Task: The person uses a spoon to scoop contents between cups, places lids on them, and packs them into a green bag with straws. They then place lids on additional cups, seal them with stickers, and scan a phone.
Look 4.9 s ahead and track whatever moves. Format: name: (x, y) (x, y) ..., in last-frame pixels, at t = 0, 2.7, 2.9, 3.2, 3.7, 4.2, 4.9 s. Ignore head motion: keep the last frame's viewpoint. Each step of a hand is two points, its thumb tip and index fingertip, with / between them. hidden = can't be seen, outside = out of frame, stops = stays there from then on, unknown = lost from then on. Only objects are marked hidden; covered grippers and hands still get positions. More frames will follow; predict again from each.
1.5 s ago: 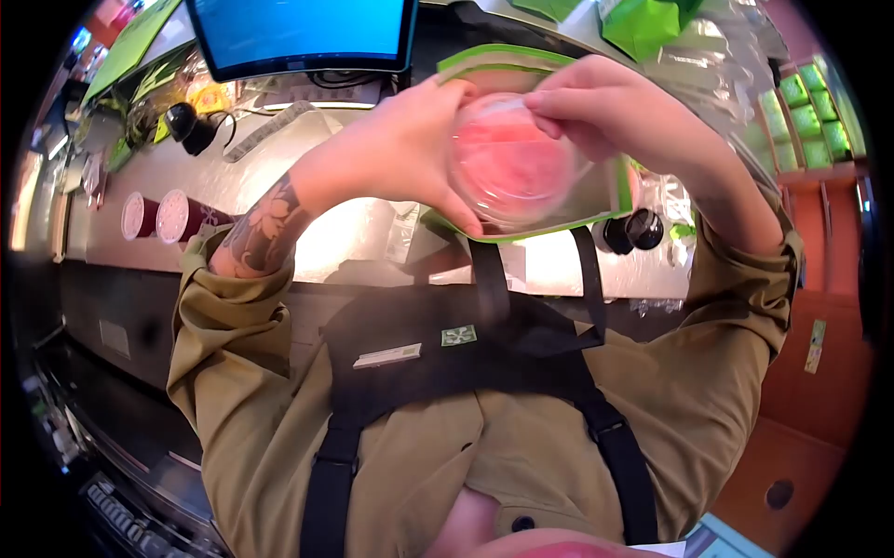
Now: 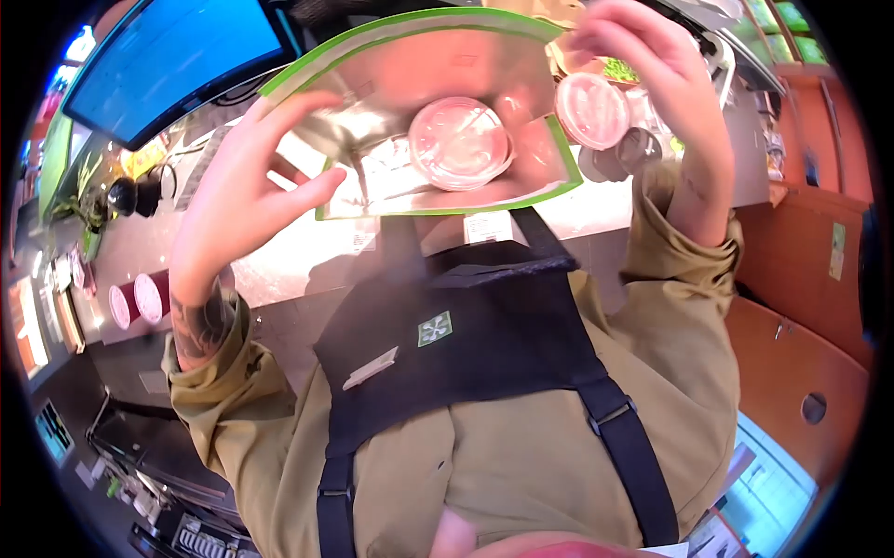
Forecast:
green insulated bag with black handles: (426, 119) hidden (426, 213) (408, 218) (411, 200) (401, 158) (401, 120)
clear lidded cup of pink drink: (594, 112) hidden (360, 177) (349, 163) (347, 161) (365, 165) (375, 155)

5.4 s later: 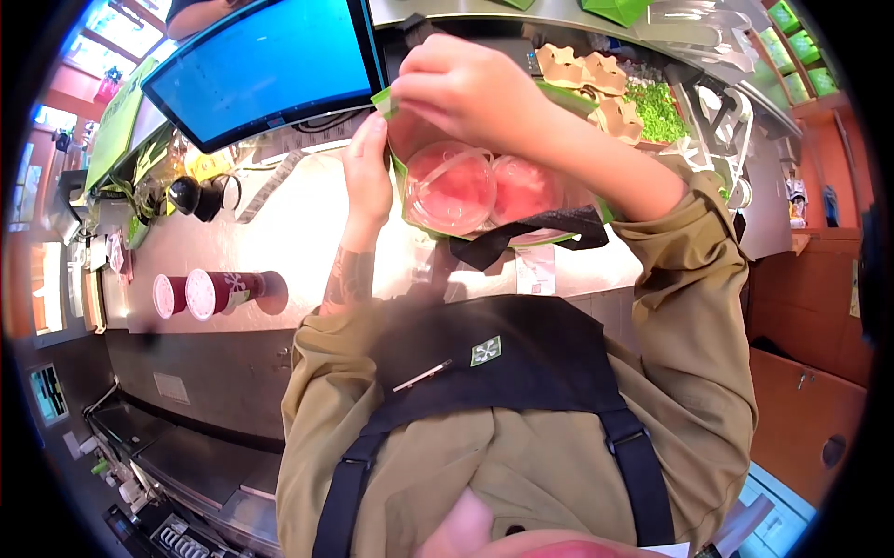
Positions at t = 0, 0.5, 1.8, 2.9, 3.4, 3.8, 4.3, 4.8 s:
green insulated bag with black handles: (496, 174) (511, 159) (535, 174) (495, 154) (483, 156) (488, 147) (494, 157) (493, 158)
green wrapped straws: hidden hidden hidden (643, 99) (463, 122) (454, 118) (481, 132) (481, 132)
left hand: (380, 123)/(396, 103) (391, 127)/(408, 94) (415, 135)/(385, 126) (369, 137)/(365, 117) (383, 179)/(388, 103) (404, 157)/(391, 89) (488, 248)/(374, 164) (448, 210)/(423, 174)
right hand: (413, 110)/(412, 98) outside unknown

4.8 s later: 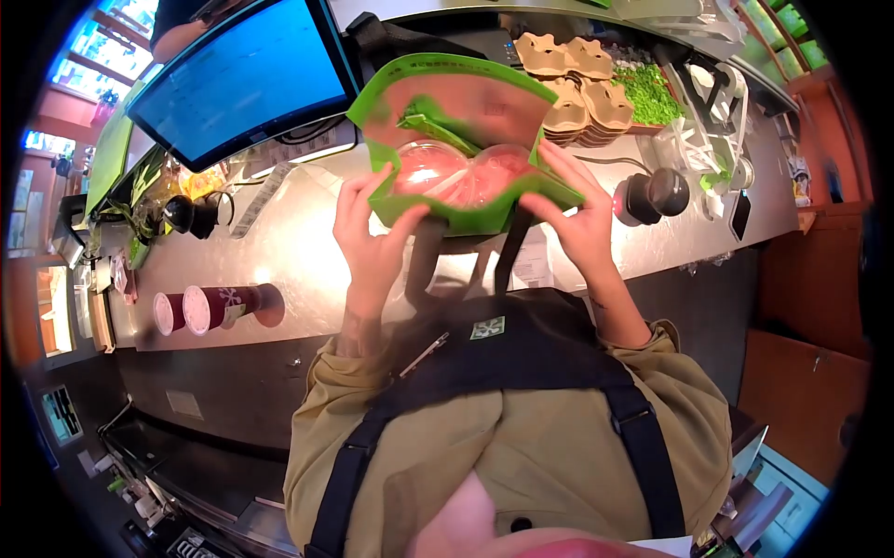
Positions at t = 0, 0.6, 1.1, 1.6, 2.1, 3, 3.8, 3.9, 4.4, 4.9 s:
green insulated bag with black handles: (458, 151) (478, 164) (474, 165) (472, 150) (450, 147) (456, 158) (480, 170) (478, 169) (488, 189) (485, 178)
green wrapped straws: (439, 131) (439, 131) (439, 131) (439, 131) (448, 102) (475, 125) (516, 144) stops
left hand: (422, 209)/(393, 174) (402, 189)/(401, 171) (405, 174)/(368, 140) (414, 201)/(410, 94) (414, 209)/(399, 94) (434, 210)/(404, 104) (442, 215)/(398, 135) (428, 212)/(410, 141) (417, 199)/(420, 168) (434, 207)/(429, 127)
right hand: (522, 207)/(542, 155) (547, 175)/(528, 107) (545, 152)/(533, 135) (551, 120)/(541, 87) (460, 158)/(462, 154) (514, 128)/(518, 121) (550, 214)/(586, 117) (563, 200)/(569, 106) (558, 169)/(542, 139) (566, 188)/(522, 122)

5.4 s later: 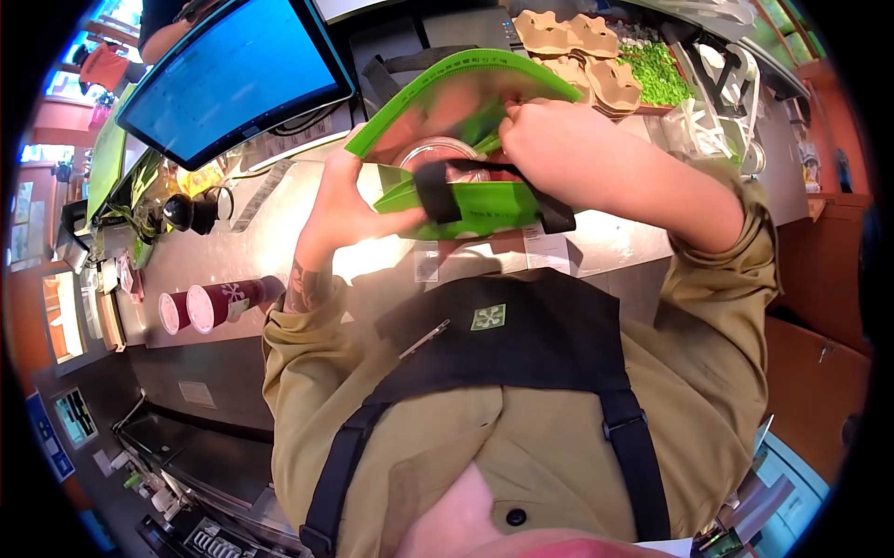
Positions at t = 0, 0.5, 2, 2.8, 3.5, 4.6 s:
green insulated bag with black handles: (461, 156) (467, 157) (485, 184) (483, 187) (430, 155) (430, 155)
maroon paper cup: (222, 303) (222, 303) (222, 303) (222, 303) (222, 303) (289, 345)
black round barcode scanner: (681, 181) (681, 181) (681, 181) (681, 181) hidden (663, 184)
left hand: (427, 208)/(414, 119) (431, 205)/(420, 116) (408, 193)/(444, 176) (464, 175)/(437, 160) (265, 155)/(251, 144) (281, 386)/(247, 318)
right hand: (532, 158)/(531, 154) (521, 137)/(521, 137) (567, 156)/(547, 142) (520, 156)/(506, 136) (483, 88)/(481, 74) (659, 200)/(675, 152)

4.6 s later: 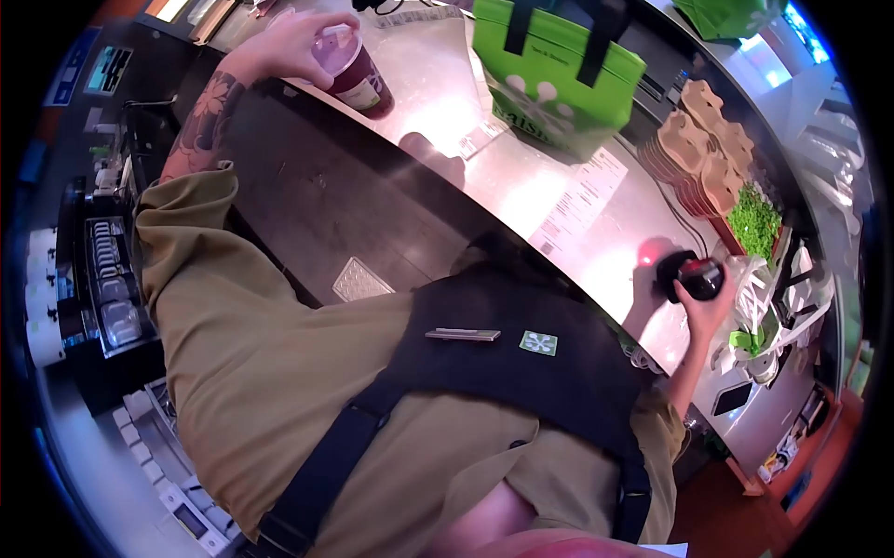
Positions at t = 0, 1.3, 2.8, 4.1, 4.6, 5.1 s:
maroon paper cup: (352, 70) (709, 265) (685, 267) stops
round white leak-proof paper: hidden hidden (697, 243) (677, 236) hidden hidden
white plastic cup lid: hidden hidden hidden (710, 244) (694, 241) (687, 240)
left hand: (319, 77)/(354, 25) (701, 286)/(735, 252) (652, 236)/(649, 236) (686, 252)/(676, 266) (680, 243)/(675, 244) (679, 218)/(684, 217)
right hand: (680, 282)/(723, 262) (794, 315)/(799, 308) (833, 248)/(845, 248) (718, 269)/(723, 212) (703, 270)/(705, 220) (699, 268)/(701, 216)

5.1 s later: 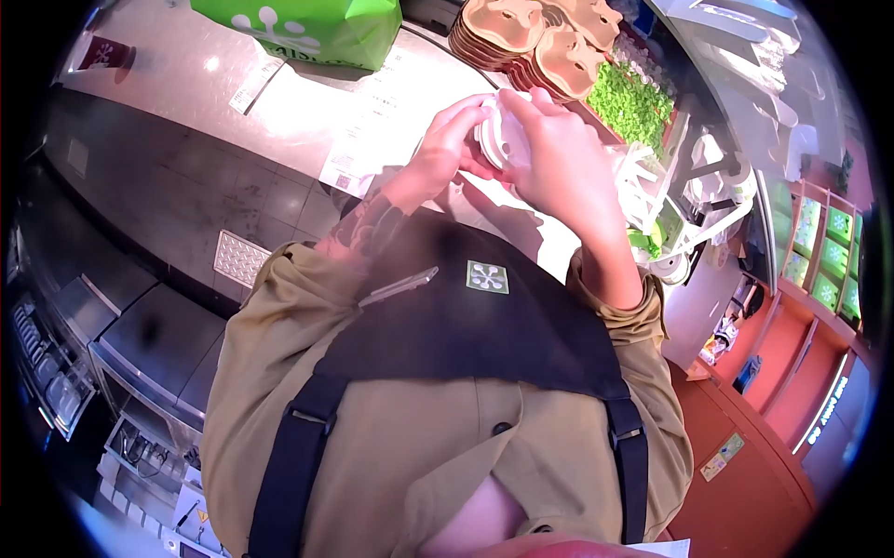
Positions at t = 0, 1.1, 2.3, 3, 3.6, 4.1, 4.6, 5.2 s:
white plastic cup lid: (503, 134) (523, 140) stops
small green lid stopper: hidden (652, 119) (525, 173) stops
round white leak-proof paper: hidden hidden hidden hidden (742, 219) (619, 326) (361, 235) (193, 230)
left hand: (481, 108)/(499, 105) (514, 185)/(485, 101) (552, 182)/(521, 105) (562, 227)/(562, 152) (556, 264)/(578, 234) (582, 311)/(586, 273) (306, 251)/(317, 229) (157, 276)/(164, 246)
right hand: (521, 168)/(512, 98) (649, 118)/(651, 113) (690, 190)/(704, 180) (696, 194)/(704, 186) (721, 211)/(725, 208) (695, 328)/(681, 302) (768, 85)/(788, 43) (758, 22)/(767, 20)

